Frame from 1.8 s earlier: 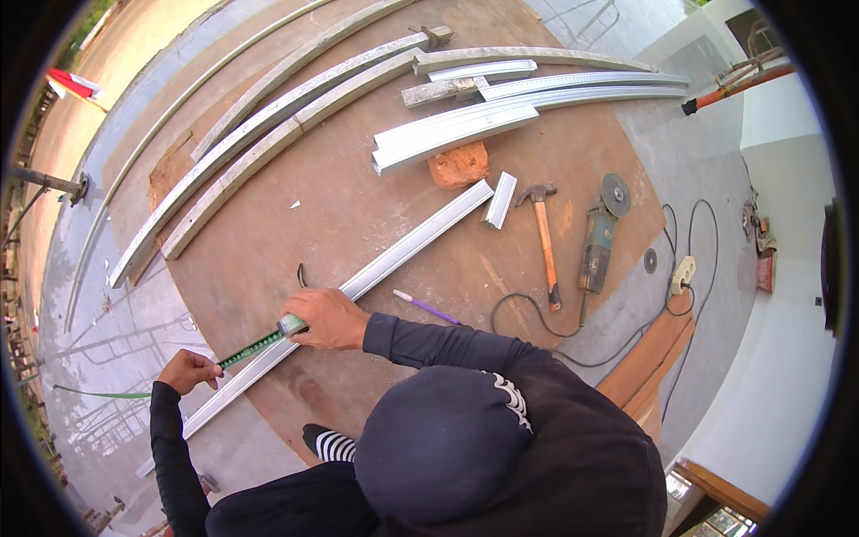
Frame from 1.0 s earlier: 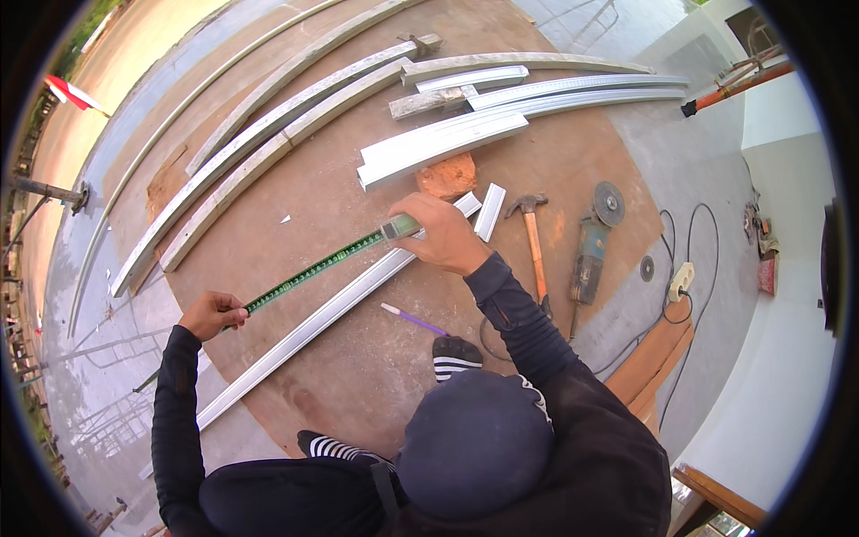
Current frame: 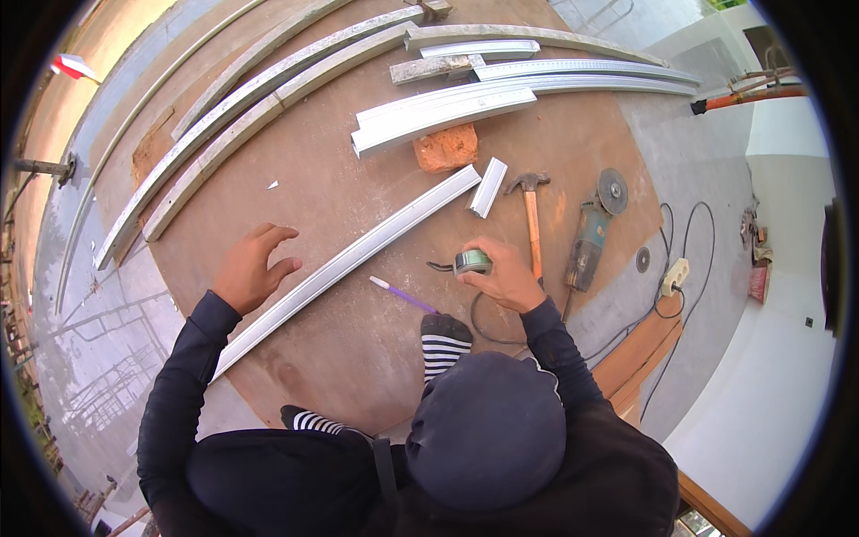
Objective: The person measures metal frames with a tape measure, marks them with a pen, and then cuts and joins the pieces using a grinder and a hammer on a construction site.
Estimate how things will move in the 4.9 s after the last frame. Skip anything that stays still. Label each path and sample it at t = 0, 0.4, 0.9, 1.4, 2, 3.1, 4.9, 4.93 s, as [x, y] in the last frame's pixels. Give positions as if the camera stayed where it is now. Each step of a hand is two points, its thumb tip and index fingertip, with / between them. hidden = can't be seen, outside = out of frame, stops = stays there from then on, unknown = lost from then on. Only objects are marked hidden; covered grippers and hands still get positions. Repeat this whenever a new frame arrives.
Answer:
green tape measure: [471, 262] [499, 260] [508, 261] stops
purple pen: [404, 295] [404, 295] [414, 281] [347, 236] [341, 242] [430, 251] [458, 244] [458, 244]
long shiny metal channel: [336, 270] [314, 287] [276, 303] [276, 300] [276, 301] [292, 289] [272, 304] [271, 305]
medium shiny metal channel: [550, 85] [550, 85] [550, 85] [550, 85] [550, 85] [550, 85] [583, 67] [584, 62]
left hand: [299, 269]/[295, 237] [316, 303]/[308, 278] [284, 308]/[277, 287] [286, 305]/[279, 281] [287, 305]/[279, 280] [284, 310]/[277, 287] [256, 334]/[252, 309] [255, 335]/[251, 310]
right hand: [462, 280]/[466, 255] [472, 266]/[481, 247] [398, 290]/[399, 285] [328, 254]/[328, 249] [328, 258]/[329, 252] [419, 274]/[427, 273] [426, 98]/[421, 91] [443, 91]/[437, 84]

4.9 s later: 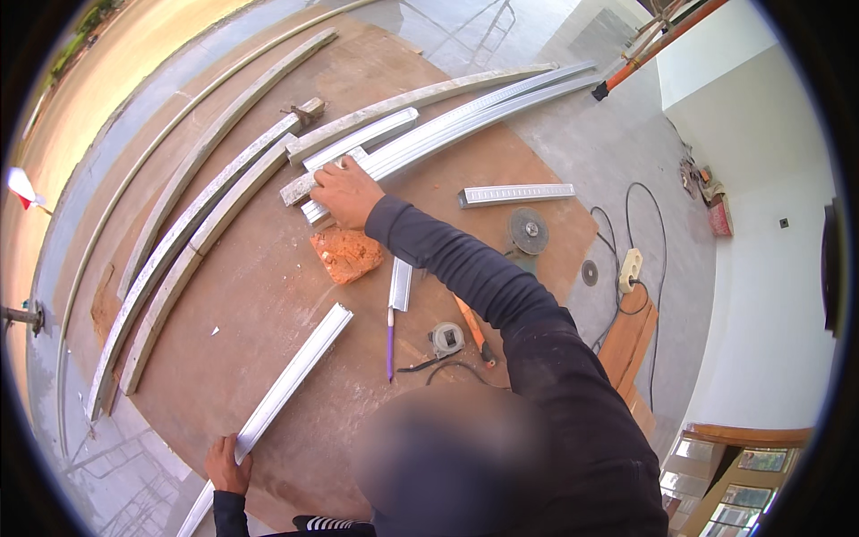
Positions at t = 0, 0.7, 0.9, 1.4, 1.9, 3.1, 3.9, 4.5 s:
long shiny metal channel: [252, 430] [228, 404] [222, 388] [253, 359] [262, 355] [231, 408] stops
orange brick: [348, 254] [348, 254] [333, 305] [324, 323] [317, 323] stops
teal angle grinder: [522, 256] [522, 256] [522, 256] [522, 256] [522, 256] [458, 251] [440, 274] [437, 273]
medium shiny metal channel: [463, 126] [504, 130] stops
left hand: [247, 459]/[236, 438] [227, 428]/[214, 407] [225, 409]/[211, 387] [264, 368]/[252, 348] [295, 342]/[283, 316] [453, 368]/[422, 318] [441, 392]/[410, 337] [443, 381]/[403, 338]
right hand: [344, 197]/[337, 191] [342, 237]/[337, 230] [353, 247]/[351, 248] [325, 344]/[357, 283] [317, 353]/[351, 295] [447, 301]/[417, 295] [461, 282]/[397, 295] [425, 317]/[409, 314]

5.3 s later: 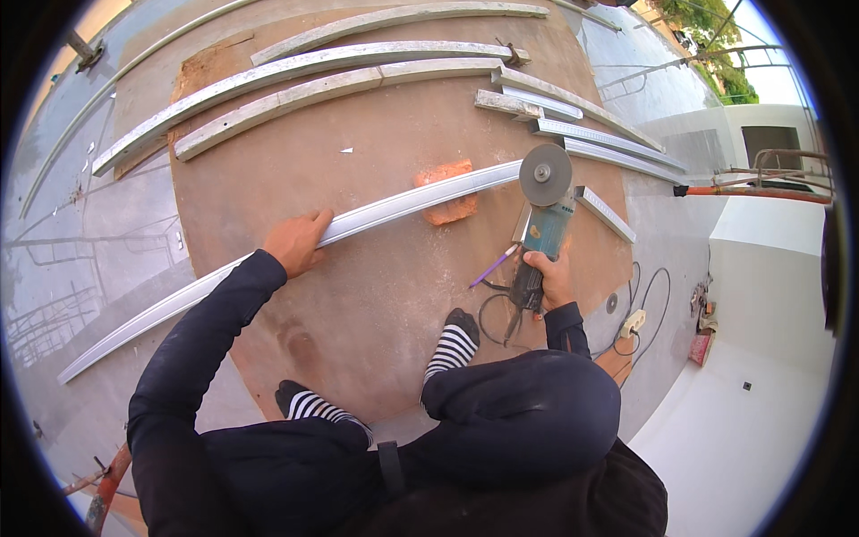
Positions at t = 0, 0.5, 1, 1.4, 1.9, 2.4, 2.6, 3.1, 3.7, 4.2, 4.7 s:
teal angle grinder: [544, 228] [526, 216] [505, 209] [503, 210] [502, 209] [505, 213] [507, 220] [508, 234] [504, 212] [506, 220] [505, 223]
left hand: [320, 252]/[321, 223] [337, 240]/[320, 223] stops
right hand: [528, 255]/[531, 241] [511, 248]/[517, 224] [496, 240]/[502, 215] [494, 239]/[501, 213] [495, 239]/[502, 214] [498, 244]/[505, 217] [498, 251]/[505, 223] [500, 267]/[508, 238] [495, 246]/[502, 222] [497, 252]/[504, 224] [498, 255]/[504, 229]

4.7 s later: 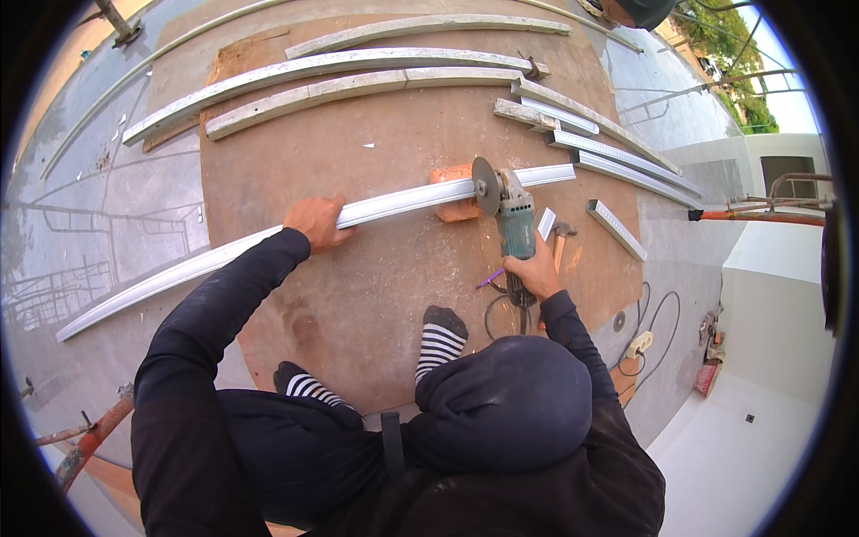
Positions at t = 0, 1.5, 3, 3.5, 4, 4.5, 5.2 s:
teal angle grinder: [515, 230] [511, 233] [519, 224] [511, 206] [510, 204] [512, 206] [513, 227]
right hand: [506, 260]/[514, 236] [502, 262]/[513, 240] [507, 254]/[515, 235] [499, 235]/[508, 218] [499, 233]/[509, 217] [499, 236]/[509, 216] [503, 258]/[512, 236]

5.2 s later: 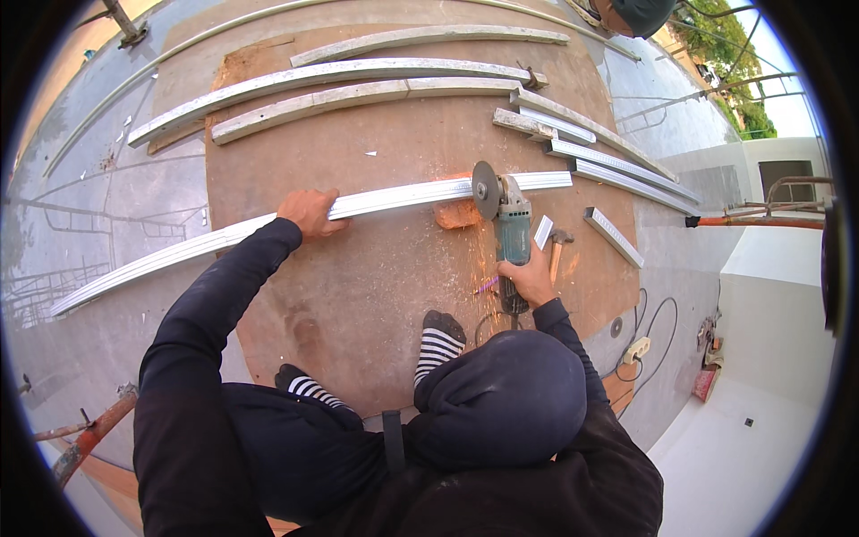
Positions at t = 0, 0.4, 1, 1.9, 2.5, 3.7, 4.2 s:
long shiny metal channel: [321, 210] [321, 209] [322, 209] [320, 207] [321, 206] [272, 188] [263, 188]
teal angle grinder: [511, 235] [511, 239] [511, 236] [535, 256] [570, 293] [581, 312] [571, 314]
right hand: [501, 265]/[511, 243] [499, 266]/[509, 246] [498, 263]/[509, 242] [505, 280]/[535, 247] [538, 300]/[546, 288] [577, 322]/[564, 323] [565, 328]/[567, 327]

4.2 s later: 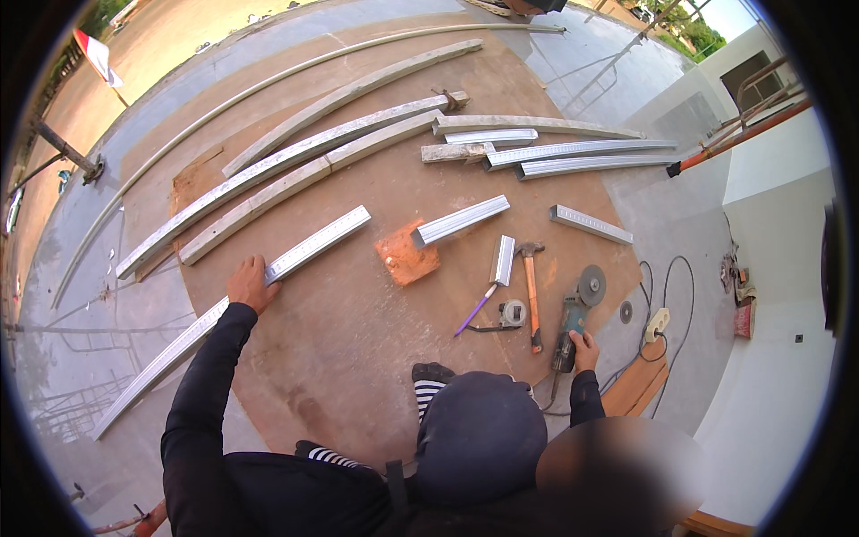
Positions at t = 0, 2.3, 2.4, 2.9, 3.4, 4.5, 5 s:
long weathered tube with bracket: [272, 162] [280, 166] [274, 171] [275, 182] [221, 228] [115, 189] [114, 369]
weathered grey metal tube: hidden [539, 128] [531, 126] [532, 139] [483, 170] [471, 202] [418, 238]
left hand: [278, 285]/[263, 269] [249, 198]/[237, 191] [230, 204]/[220, 196] [231, 216]/[221, 201] [184, 269]/[168, 261] [144, 314]/[140, 321] [86, 332]/[94, 342]
right hand: [574, 333]/[578, 329] [496, 137]/[488, 121] [493, 134]/[485, 116] [491, 160]/[488, 134] [417, 224]/[412, 197] [374, 292]/[364, 272] [344, 314]/[333, 292]

